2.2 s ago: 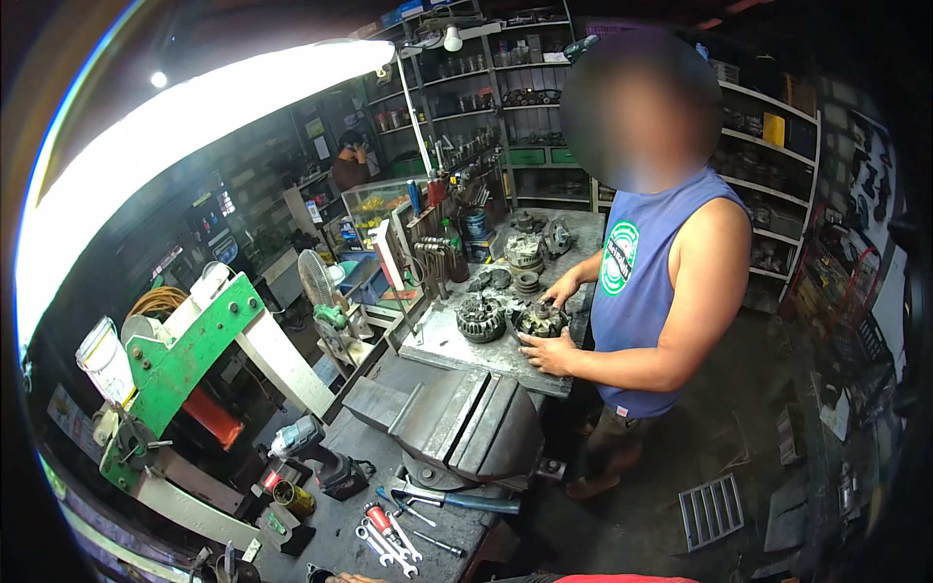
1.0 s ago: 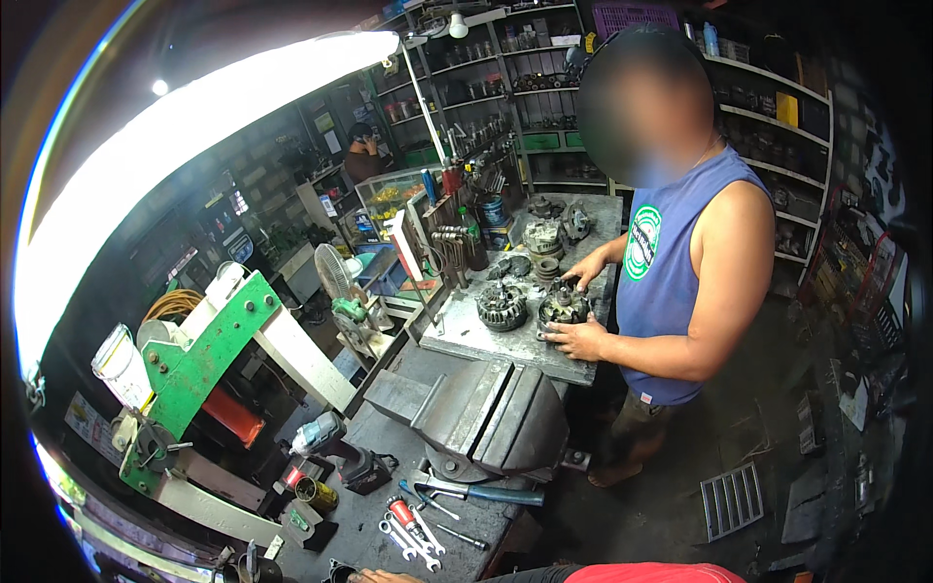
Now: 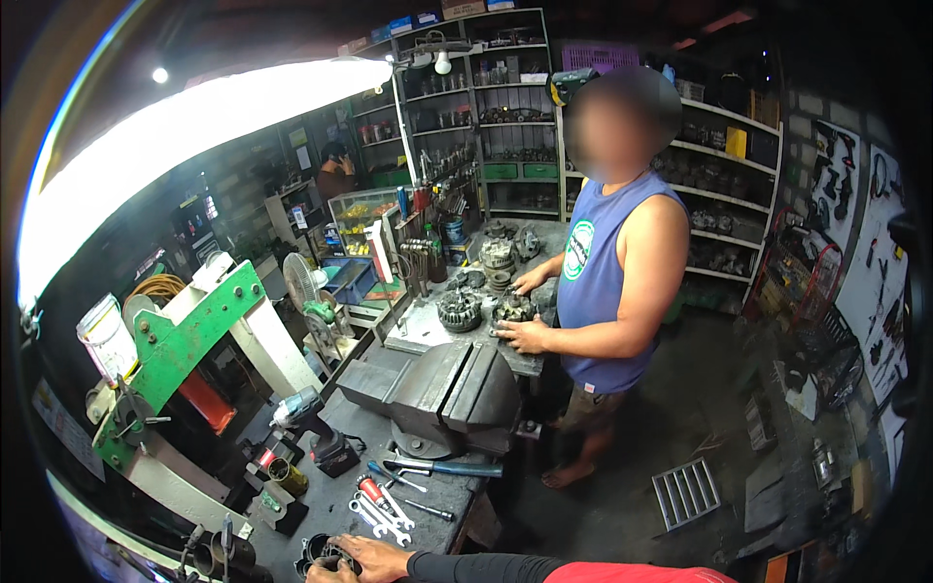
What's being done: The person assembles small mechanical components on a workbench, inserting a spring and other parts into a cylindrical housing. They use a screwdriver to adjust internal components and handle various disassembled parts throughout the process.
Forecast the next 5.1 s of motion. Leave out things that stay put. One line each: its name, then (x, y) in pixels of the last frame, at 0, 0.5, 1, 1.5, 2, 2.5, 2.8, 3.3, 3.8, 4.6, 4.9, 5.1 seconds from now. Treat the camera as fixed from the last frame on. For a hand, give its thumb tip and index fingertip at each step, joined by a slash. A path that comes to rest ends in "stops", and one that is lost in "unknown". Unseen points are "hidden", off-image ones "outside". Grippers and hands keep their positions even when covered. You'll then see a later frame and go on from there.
cylindrical metal starter housing: (328, 555) (326, 555) (321, 552) (324, 557) (326, 557) (325, 557) (322, 556) (322, 557) (324, 557) (347, 564) stops
right hand: (356, 578)/(331, 538) (342, 572)/(325, 538) (335, 576)/(325, 549) (346, 570)/(328, 541) (348, 576)/(327, 541) (349, 572)/(328, 541) (348, 575)/(328, 540) (346, 577)/(326, 539) (346, 577)/(326, 540) (433, 423)/(420, 353) (535, 418)/(527, 328) (783, 423)/(799, 339)

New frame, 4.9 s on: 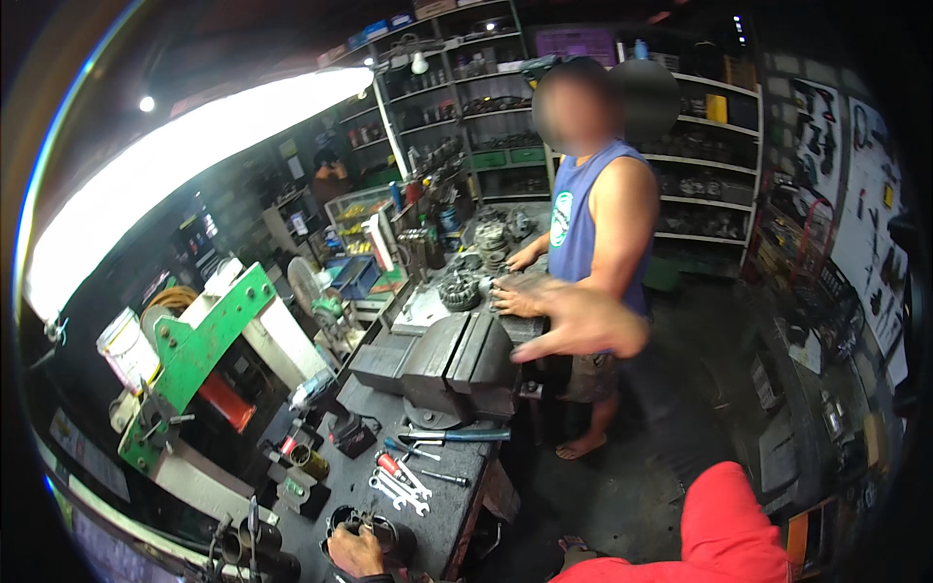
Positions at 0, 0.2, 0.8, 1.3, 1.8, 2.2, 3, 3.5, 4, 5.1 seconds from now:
cylindrical metal starter housing: (373, 536) (375, 537) (379, 527) (378, 527) (374, 528) (374, 530) (353, 532) stops
right hand: (526, 361)/(510, 283) (759, 343)/(764, 265) (846, 428)/(871, 385) unknown

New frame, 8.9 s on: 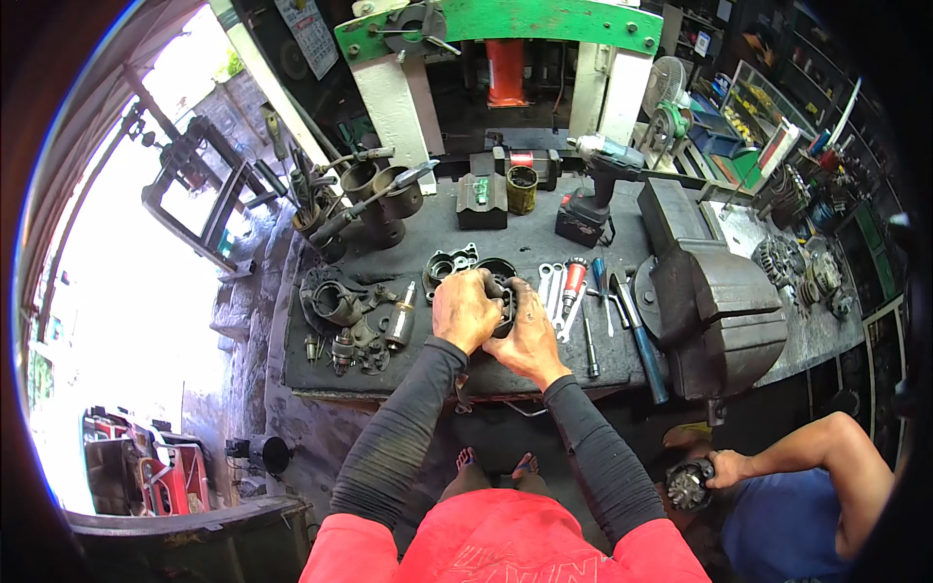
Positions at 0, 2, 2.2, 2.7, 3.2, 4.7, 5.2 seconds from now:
cylindrical metal starter housing: (497, 291) (489, 307) (490, 303) (492, 301) (491, 301) (472, 320) (473, 312)
left hand: (496, 303)/(490, 296) (403, 247)/(394, 242) (430, 264)/(427, 252) (511, 346)/(500, 312) (505, 344)/(495, 317) (453, 341)/(441, 324) (471, 339)/(450, 320)
right hand: (489, 335)/(513, 279) (530, 334)/(528, 329) (521, 322)/(519, 327) (520, 323)/(520, 339) (606, 327)/(596, 332) (570, 343)/(574, 340) (576, 344)/(579, 342)

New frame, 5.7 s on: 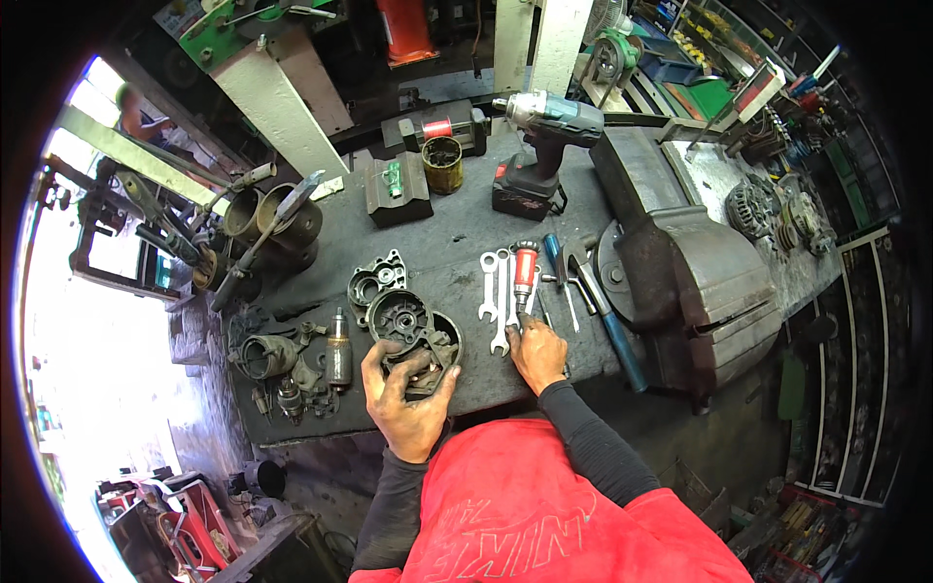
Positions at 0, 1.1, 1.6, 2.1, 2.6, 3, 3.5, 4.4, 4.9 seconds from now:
small silver combination wrench: (512, 296) hidden (455, 364) (436, 367) (424, 362) (455, 358) (473, 367) (462, 369) (456, 360)
left hand: (455, 374)/(425, 359) (454, 370)/(431, 355) (454, 368)/(431, 353) (456, 371)/(437, 354) stops
right hand: (510, 331)/(522, 324) (556, 339)/(547, 345) (475, 387)/(472, 358) (475, 382)/(472, 350) (492, 379)/(499, 371) (494, 388)/(490, 358) (499, 388)/(498, 360) (489, 383)/(490, 360) (476, 364)/(481, 356)

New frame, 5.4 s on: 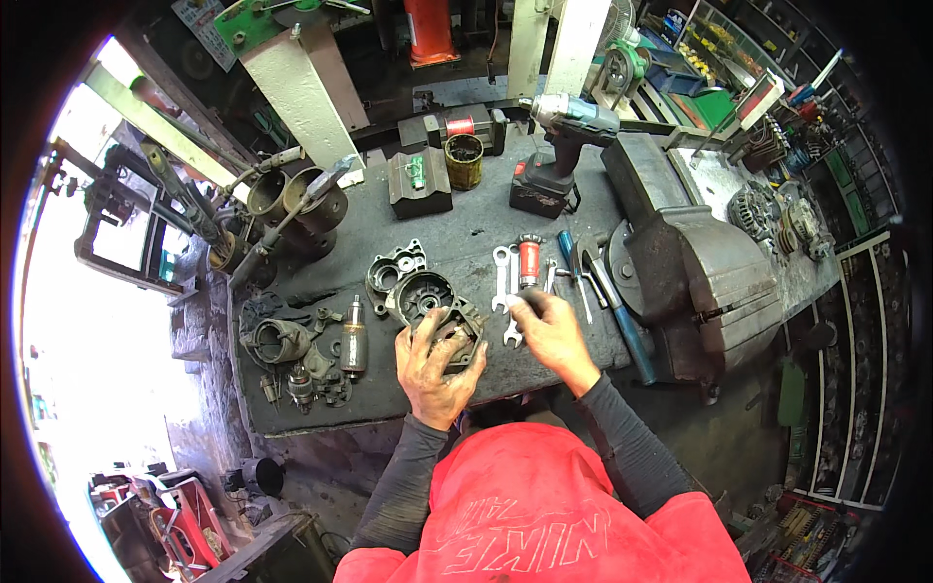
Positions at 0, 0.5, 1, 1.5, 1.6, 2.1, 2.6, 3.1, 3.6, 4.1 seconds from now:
right hand: (510, 298)/(517, 304) (479, 315)/(482, 327) (477, 321)/(480, 328) (478, 327)/(480, 331) (477, 325)/(481, 332) (478, 321)/(489, 331) (476, 325)/(485, 334) (476, 311)/(485, 331) (478, 316)/(484, 329) (480, 320)/(486, 328)

